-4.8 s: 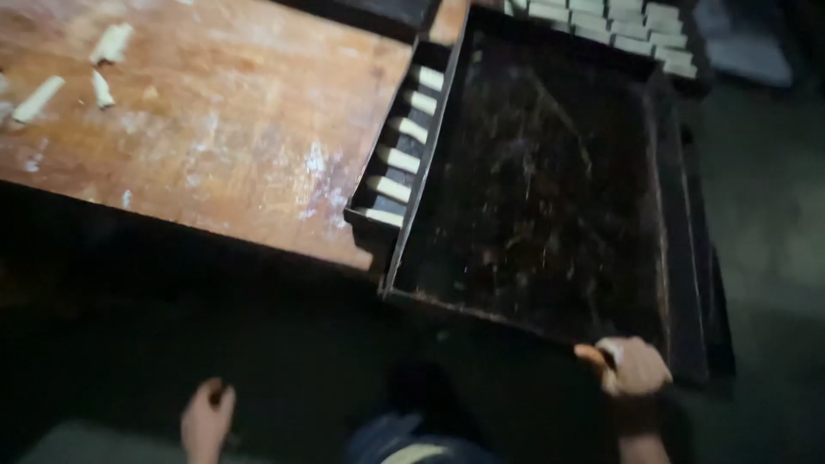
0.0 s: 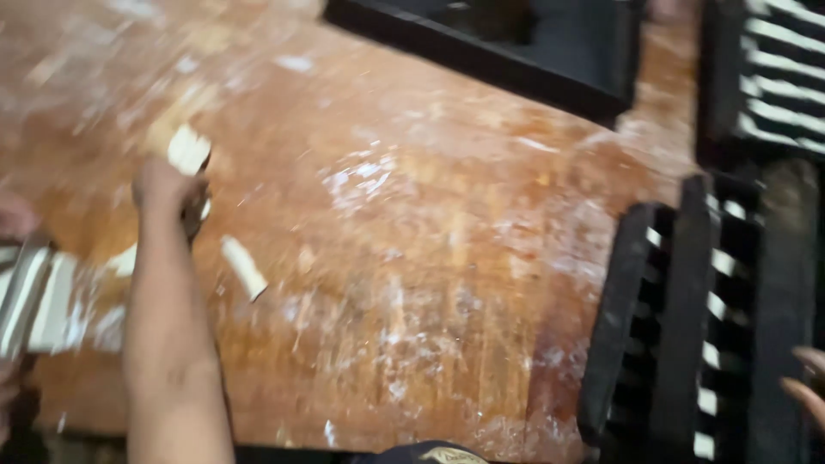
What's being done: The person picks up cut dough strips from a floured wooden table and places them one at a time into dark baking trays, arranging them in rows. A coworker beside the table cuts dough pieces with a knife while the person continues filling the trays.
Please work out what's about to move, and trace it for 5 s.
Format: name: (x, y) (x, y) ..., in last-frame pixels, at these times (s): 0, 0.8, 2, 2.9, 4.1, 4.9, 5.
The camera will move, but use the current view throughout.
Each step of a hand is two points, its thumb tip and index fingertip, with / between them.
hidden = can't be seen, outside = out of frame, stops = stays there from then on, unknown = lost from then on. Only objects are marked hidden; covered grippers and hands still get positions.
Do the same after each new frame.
pale dough strip: hidden (471, 329) (527, 368) (542, 426) (786, 215) (785, 217) (791, 220)
pale dough strip: (188, 152) (460, 330) (450, 359) (438, 340) (422, 348) (450, 356) (458, 355)
left hand: (206, 182)/(184, 170) (450, 344)/(445, 326) (437, 360)/(437, 349) (418, 339)/(420, 328) (403, 346)/(409, 334) (430, 356)/(430, 341) (438, 356)/(437, 340)
right hand: (770, 383)/(783, 354) (533, 436)/(538, 417) (525, 393)/(542, 365) (556, 448)/(558, 417) (764, 240)/(783, 230) (768, 243)/(782, 231) (771, 244)/(790, 230)

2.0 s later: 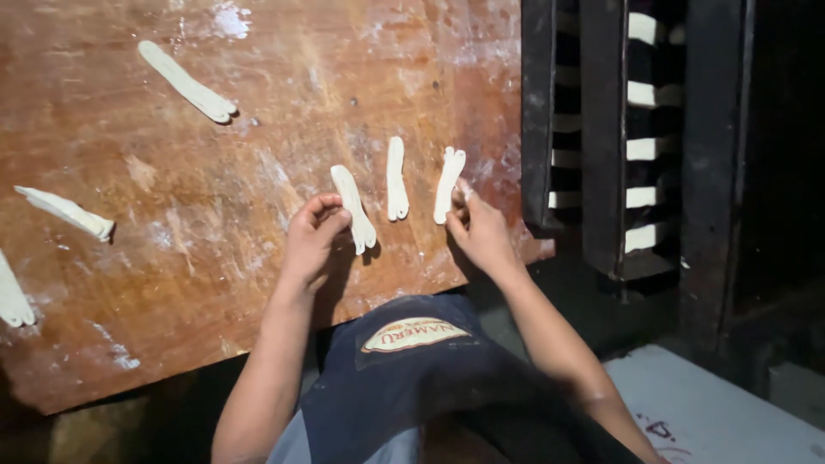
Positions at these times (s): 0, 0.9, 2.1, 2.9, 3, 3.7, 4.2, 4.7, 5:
pale dough strip: (447, 184) (469, 236) outside outside outside outside stops
pale dough strip: (353, 209) (332, 193) (348, 210) (373, 206) (378, 202) outside outside outside outside
left hand: (347, 215)/(345, 204) (316, 202)/(316, 189) (330, 216)/(332, 202) (354, 214)/(350, 199) (359, 211)/(355, 195) (800, 58)/outside (566, 109)/(533, 38) (405, 181)/(367, 162) (407, 182)/(377, 168)
right hand: (453, 212)/(463, 176) (488, 251)/(486, 221) outside outside outside (790, 36)/outside outside outside outside

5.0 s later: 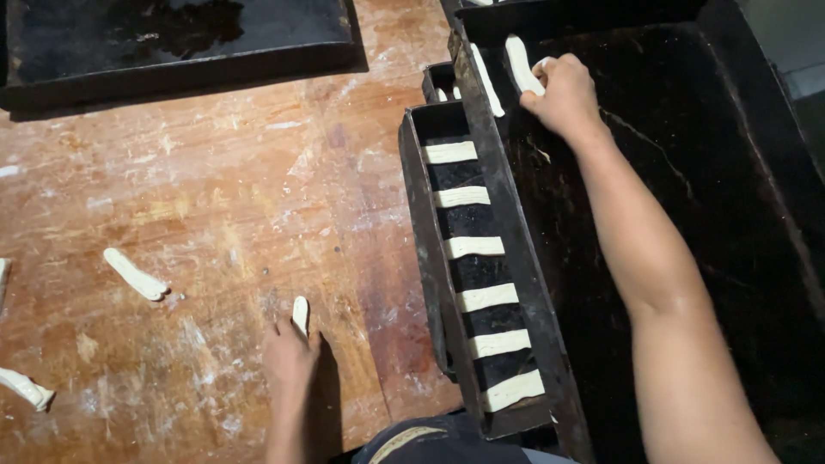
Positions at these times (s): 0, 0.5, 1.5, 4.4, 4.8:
pale dough strip: (522, 67) (525, 67) (512, 90) stops
pale dough strip: (302, 322) (323, 340) (591, 49) hidden hidden
left hand: (316, 333)/(287, 322) (323, 336)/(312, 331) (357, 277)/(329, 235) outside outside
right hand: (527, 98)/(538, 76) (527, 98)/(545, 75) (578, 64)/(583, 47) unknown

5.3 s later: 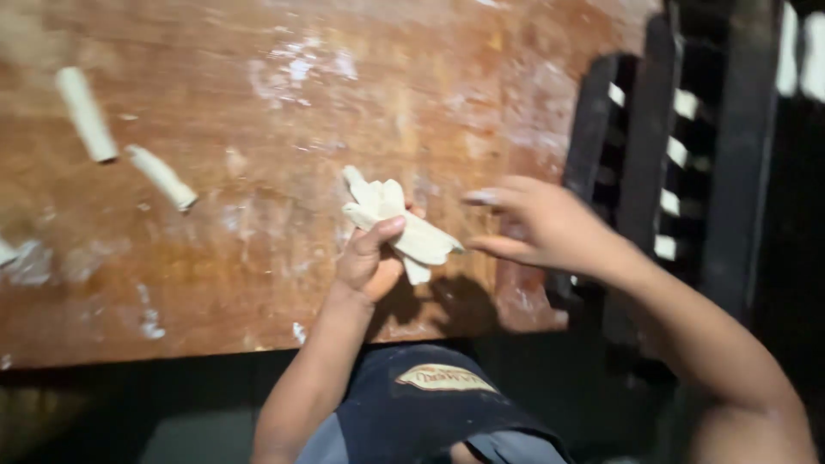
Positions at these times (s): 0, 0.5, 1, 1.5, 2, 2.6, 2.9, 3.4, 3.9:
pale dough strip: hidden hidden (732, 297) outside outside outside outside outside outside
pale dough strip: hidden (526, 265) (638, 299) (573, 298) (474, 274) (487, 252) (565, 233) (742, 192) outside
pale dough strip: (393, 226) (534, 267) (658, 295) (585, 294) (481, 265) (494, 245) (573, 228) (753, 199) outside
left hand: (398, 224)/(404, 200) (547, 282)/(538, 233) (676, 322)/(660, 257) (601, 302)/(585, 261) (497, 274)/(478, 239) (507, 260)/(492, 222) (588, 248)/(587, 222) (775, 212)/(772, 176) outside
right hand: (484, 244)/(477, 196) (590, 287)/(573, 272) (744, 308)/(711, 287) outside outside outside outside (788, 218)/(788, 177) outside

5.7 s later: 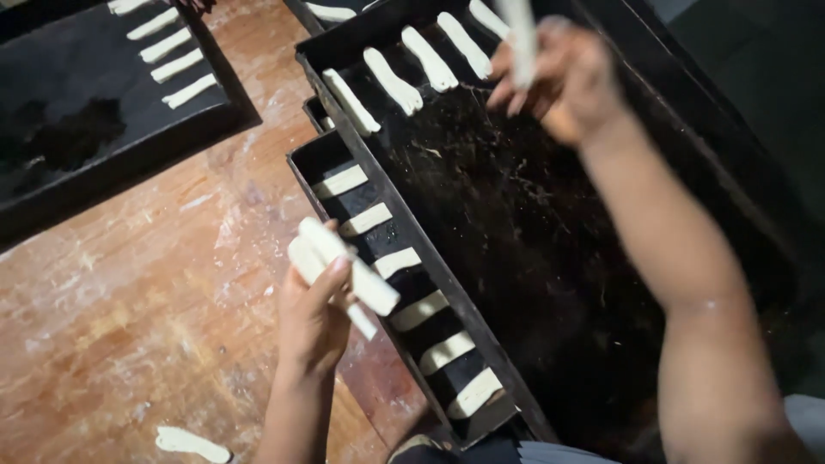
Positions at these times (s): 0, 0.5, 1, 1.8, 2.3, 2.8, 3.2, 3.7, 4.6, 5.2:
pale dough strip: (520, 39) hidden hidden (546, 10) stops
pale dough strip: (329, 286) (272, 315) (303, 298) (429, 125) (411, 163) (399, 168) (395, 171) hidden hidden hidden
pale dough strip: (348, 266) (288, 297) (320, 270) (401, 167) (290, 270) (299, 296) (333, 275) (418, 131) (446, 124) hidden
left hand: (344, 261)/(333, 225) (279, 291)/(267, 255) (304, 274)/(292, 241) (404, 155)/(382, 87) (282, 260)/(267, 214) (288, 290)/(274, 245) (326, 268)/(313, 218) (436, 110)/(364, 59) outside outside
right hand: (551, 29)/(511, 48) (564, 16)/(569, 3) unknown

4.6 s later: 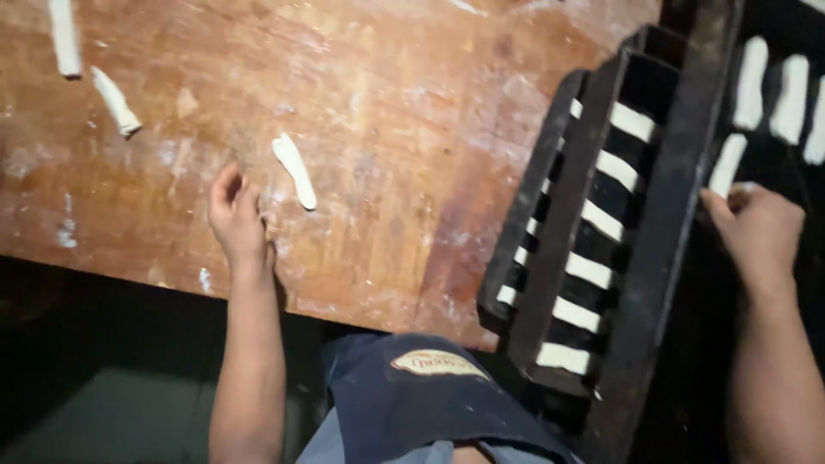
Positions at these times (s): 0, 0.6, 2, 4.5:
pale dough strip: (295, 170) (295, 170) (770, 182) hidden
pale dough strip: (727, 168) hidden (704, 188) hidden
left hand: (258, 181)/(242, 163) (151, 119)/(109, 102) unknown
right hand: (709, 197)/(732, 204) (417, 161)/(421, 141) (764, 218)/(781, 206) unknown

